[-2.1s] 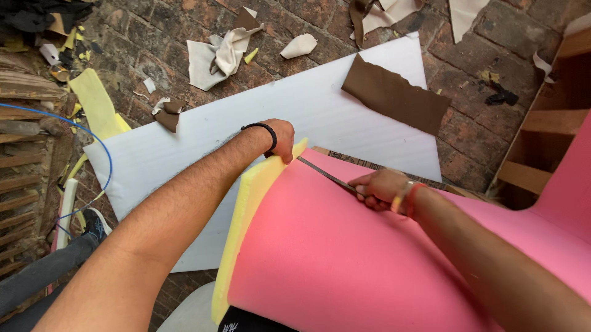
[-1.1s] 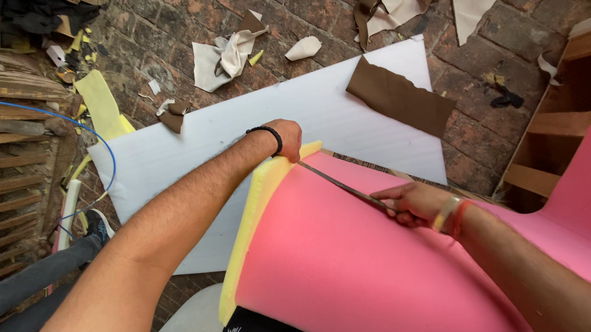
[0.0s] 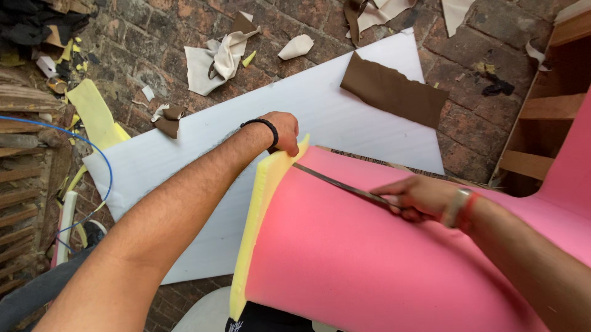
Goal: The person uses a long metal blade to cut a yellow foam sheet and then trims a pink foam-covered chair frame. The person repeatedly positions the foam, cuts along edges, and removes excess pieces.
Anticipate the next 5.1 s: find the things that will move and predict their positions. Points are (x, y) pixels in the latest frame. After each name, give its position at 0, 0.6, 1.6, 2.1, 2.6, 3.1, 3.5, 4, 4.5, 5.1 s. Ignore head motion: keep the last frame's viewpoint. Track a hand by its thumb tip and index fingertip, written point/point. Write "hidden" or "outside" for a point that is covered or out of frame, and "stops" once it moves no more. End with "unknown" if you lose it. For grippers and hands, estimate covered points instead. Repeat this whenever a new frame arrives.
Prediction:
long metal blade: (340, 184) (336, 185) (340, 196) (336, 198) (326, 193) (326, 207) (318, 211) (307, 209) (309, 223) (299, 224)
curved yellow foam offcut: (266, 189) (261, 175) (264, 175) (261, 177) (259, 172) (261, 172) (267, 158) (257, 150) (257, 141) (242, 122)
left hand: (289, 155)/(291, 139) (282, 153)/(284, 140) (274, 148)/(279, 131) (272, 156)/(277, 139) (262, 154)/(265, 135) (262, 157)/(263, 139) (262, 160)/(253, 125) (245, 173)/(226, 137) (241, 168)/(220, 130) (229, 156)/(195, 113)
right hand: (393, 203)/(372, 195) (395, 205)/(366, 192) (399, 211)/(376, 204) (397, 219)/(373, 209) (389, 218)/(365, 205) (383, 231)/(363, 218) (375, 237)/(358, 223) (363, 240)/(349, 224) (359, 248)/(342, 227) (362, 248)/(335, 227)

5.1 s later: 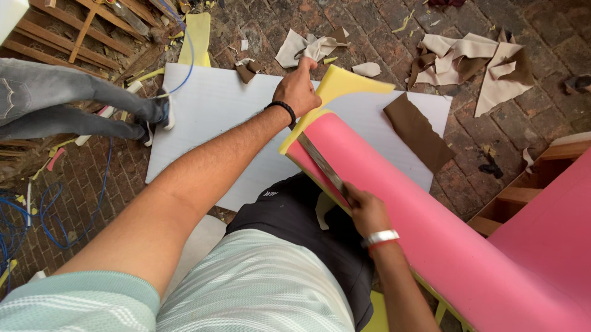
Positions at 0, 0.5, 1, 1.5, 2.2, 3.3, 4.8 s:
long metal blade: (325, 168) (322, 171) (318, 168) (328, 177) (329, 171) (385, 190) (483, 173)
curved yellow foam offcut: (334, 86) (331, 78) (313, 72) (301, 68) (292, 70) (272, 105) (342, 57)
left hand: (315, 100)/(312, 67) (314, 97)/(309, 59) (299, 93)/(288, 57) (288, 93)/(274, 57) (281, 101)/(264, 70) (264, 113)/(252, 87) (322, 70)/(326, 68)
right hand: (356, 202)/(346, 181) (357, 208)/(344, 186) (361, 211)/(345, 186) (363, 206)/(348, 183) (363, 205)/(356, 189) (382, 256)/(387, 250) (440, 230)/(444, 224)

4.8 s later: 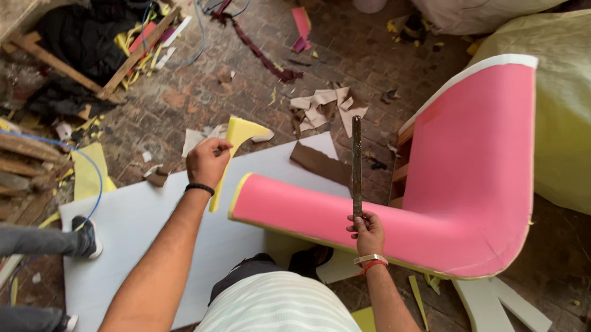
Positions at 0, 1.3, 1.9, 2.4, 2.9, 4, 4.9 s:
long metal blade: (357, 168) (353, 197) (357, 235) (363, 250) (329, 244) (279, 189) (215, 105)
curved yellow foam offcut: (236, 136) (279, 116) (311, 151) (317, 136) (287, 139) (245, 120) (161, 115)
left hand: (226, 148)/(228, 146) (225, 113)/(230, 109) (256, 154)/(260, 152) (253, 157)/(257, 154) (226, 177)/(228, 175) (141, 135)/(140, 132) (64, 108)/(64, 106)
right hand: (357, 216)/(357, 211) (318, 246)/(322, 241) (310, 276)/(314, 272) (312, 288)/(316, 285) (303, 290)/(305, 286) (246, 233)/(250, 231) (193, 146)/(195, 143)

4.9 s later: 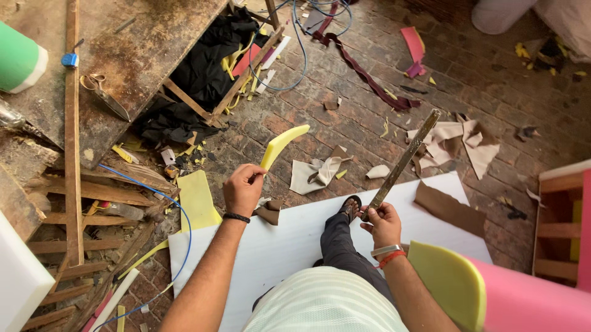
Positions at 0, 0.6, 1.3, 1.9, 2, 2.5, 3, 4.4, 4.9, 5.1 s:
long metal blade: (403, 163) (466, 117) (464, 117) (463, 137) (467, 148) (491, 244) (480, 329) outside outside outside
curved yellow foam offcut: (276, 146) (312, 106) (409, 110) (386, 129) stops
left hand: (261, 172)/(262, 170) (305, 97)/(307, 95) (377, 92)/(386, 84) (406, 158)/(410, 166) (406, 166)/(410, 173) (422, 238)/(423, 243) (404, 295)/(413, 303) (396, 319)/(407, 310) (401, 316)/(412, 305) (407, 318)/(416, 305)
right hand: (371, 208)/(372, 204) (411, 157)/(413, 154) (392, 142)/(397, 141) (394, 164)/(397, 162) (396, 177)/(397, 175) (413, 247)/(412, 246) (391, 290)/(393, 286) outside outside outside

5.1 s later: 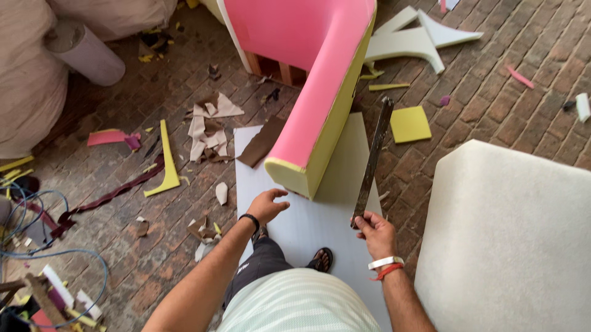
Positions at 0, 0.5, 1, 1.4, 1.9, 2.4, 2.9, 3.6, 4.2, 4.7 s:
long metal blade: (372, 161) (359, 152) (356, 155) (364, 131) (350, 98) (404, 111) (401, 109) (382, 107) (389, 91) (400, 60)
left hand: (289, 204)/(285, 193) (275, 193)/(275, 184) (265, 169)/(268, 163) (308, 126)/(307, 115) (343, 92)/(331, 71) (339, 100)/(328, 76) (342, 101)/(329, 76) (320, 151)/(310, 128) (300, 152)/(298, 141) (334, 99)/(316, 86)
right hand: (358, 219)/(355, 216) (345, 205)/(343, 203) (345, 188)/(340, 184) (360, 149)/(354, 146) (340, 118)/(337, 111) (375, 113)/(375, 109) (385, 124)/(384, 120) (371, 142)/(367, 140) (372, 136)/(368, 136) (395, 94)/(391, 97)

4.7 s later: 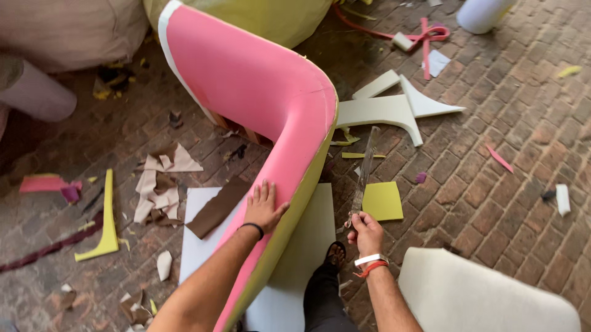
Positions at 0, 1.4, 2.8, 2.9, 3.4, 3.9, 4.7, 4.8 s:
long metal blade: (365, 175) (393, 263) outside outside outside outside outside outside
left hand: (288, 204)/(271, 182) (301, 211)/(286, 170) outside outside outside outside outside outside
right hand: (356, 215)/(351, 217) (370, 317)/(364, 315) outside outside outside outside outside outside

